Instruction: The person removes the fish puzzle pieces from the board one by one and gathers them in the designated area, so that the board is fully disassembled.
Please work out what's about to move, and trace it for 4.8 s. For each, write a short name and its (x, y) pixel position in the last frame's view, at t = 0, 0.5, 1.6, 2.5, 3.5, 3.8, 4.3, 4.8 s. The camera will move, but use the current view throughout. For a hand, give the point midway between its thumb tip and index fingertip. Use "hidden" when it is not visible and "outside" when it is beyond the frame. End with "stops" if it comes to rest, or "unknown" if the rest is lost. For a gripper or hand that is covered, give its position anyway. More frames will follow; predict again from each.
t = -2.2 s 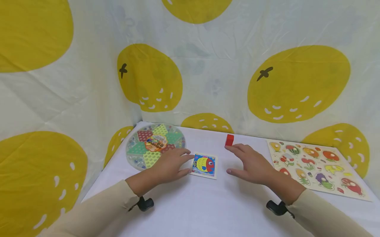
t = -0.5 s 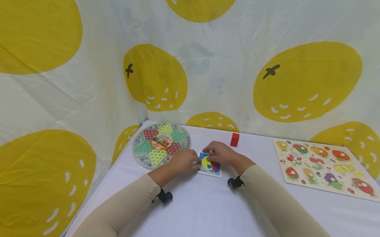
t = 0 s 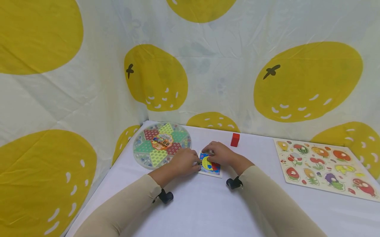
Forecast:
blue corner puzzle piece: (204, 156) (204, 157) (203, 155) (216, 154) (226, 160) (227, 160) hidden hidden
left hand: (204, 167) (205, 167) (205, 167) (206, 166) (211, 170) stops
right hand: (208, 157) (208, 157) (208, 155) (220, 152) (231, 158) (227, 156) (214, 158) (214, 159)

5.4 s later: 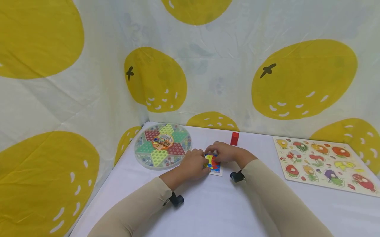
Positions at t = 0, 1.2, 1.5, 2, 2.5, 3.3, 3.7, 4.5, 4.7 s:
blue and yellow edge puzzle piece: (210, 157) (210, 157) (210, 156) (210, 156) (209, 156) (212, 155) (222, 155) (235, 160) (235, 160)
right hand: (213, 159) (213, 158) (213, 157) (213, 157) (212, 155) (216, 151) (226, 151) (239, 157) (240, 158)

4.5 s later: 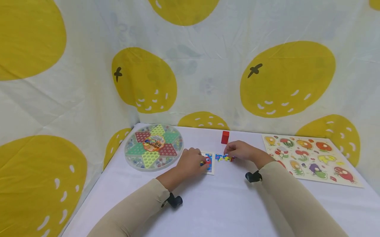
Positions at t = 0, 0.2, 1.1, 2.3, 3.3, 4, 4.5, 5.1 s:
right hand: (230, 156) (231, 156) (230, 156) (210, 158) (211, 159) (211, 156) (211, 155) (216, 153)

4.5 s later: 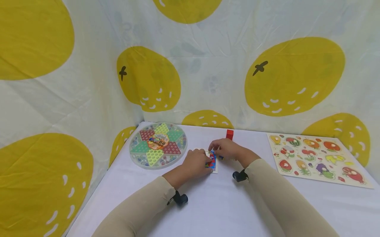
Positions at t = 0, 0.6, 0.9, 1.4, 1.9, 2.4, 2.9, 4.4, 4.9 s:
red and blue fish-head puzzle piece: (213, 155) (218, 154) (222, 154) (230, 155) (239, 156) (243, 158) (244, 159) hidden hidden
left hand: (216, 167) (216, 167) (215, 168) (215, 167) (214, 166) (211, 165) (206, 165) (200, 171) (200, 171)
right hand: (215, 153) (220, 151) (223, 152) (231, 152) (241, 153) (245, 156) (245, 156) (203, 159) (203, 160)

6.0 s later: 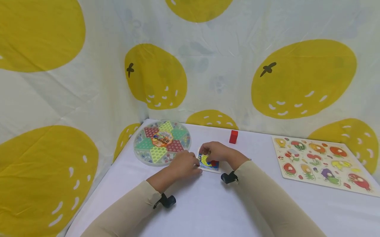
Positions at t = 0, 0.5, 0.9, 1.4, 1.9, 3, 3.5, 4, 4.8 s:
striped fish-tail puzzle piece: (202, 158) (202, 157) (203, 157) (209, 155) (219, 156) (227, 165) stops
right hand: (206, 159) (206, 157) (207, 155) (214, 153) (224, 154) (231, 163) (228, 161) (218, 159) (213, 160)

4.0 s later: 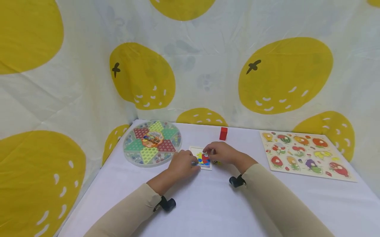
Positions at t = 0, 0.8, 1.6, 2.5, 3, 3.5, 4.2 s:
yellow fish-body puzzle piece: (200, 157) (200, 157) (200, 157) (200, 155) (204, 152) (213, 152) (223, 159)
left hand: (202, 167) (202, 168) (203, 168) (203, 168) (202, 168) (206, 168) (211, 169)
right hand: (209, 157) (204, 158) (203, 158) (203, 155) (207, 150) (217, 149) (228, 157)

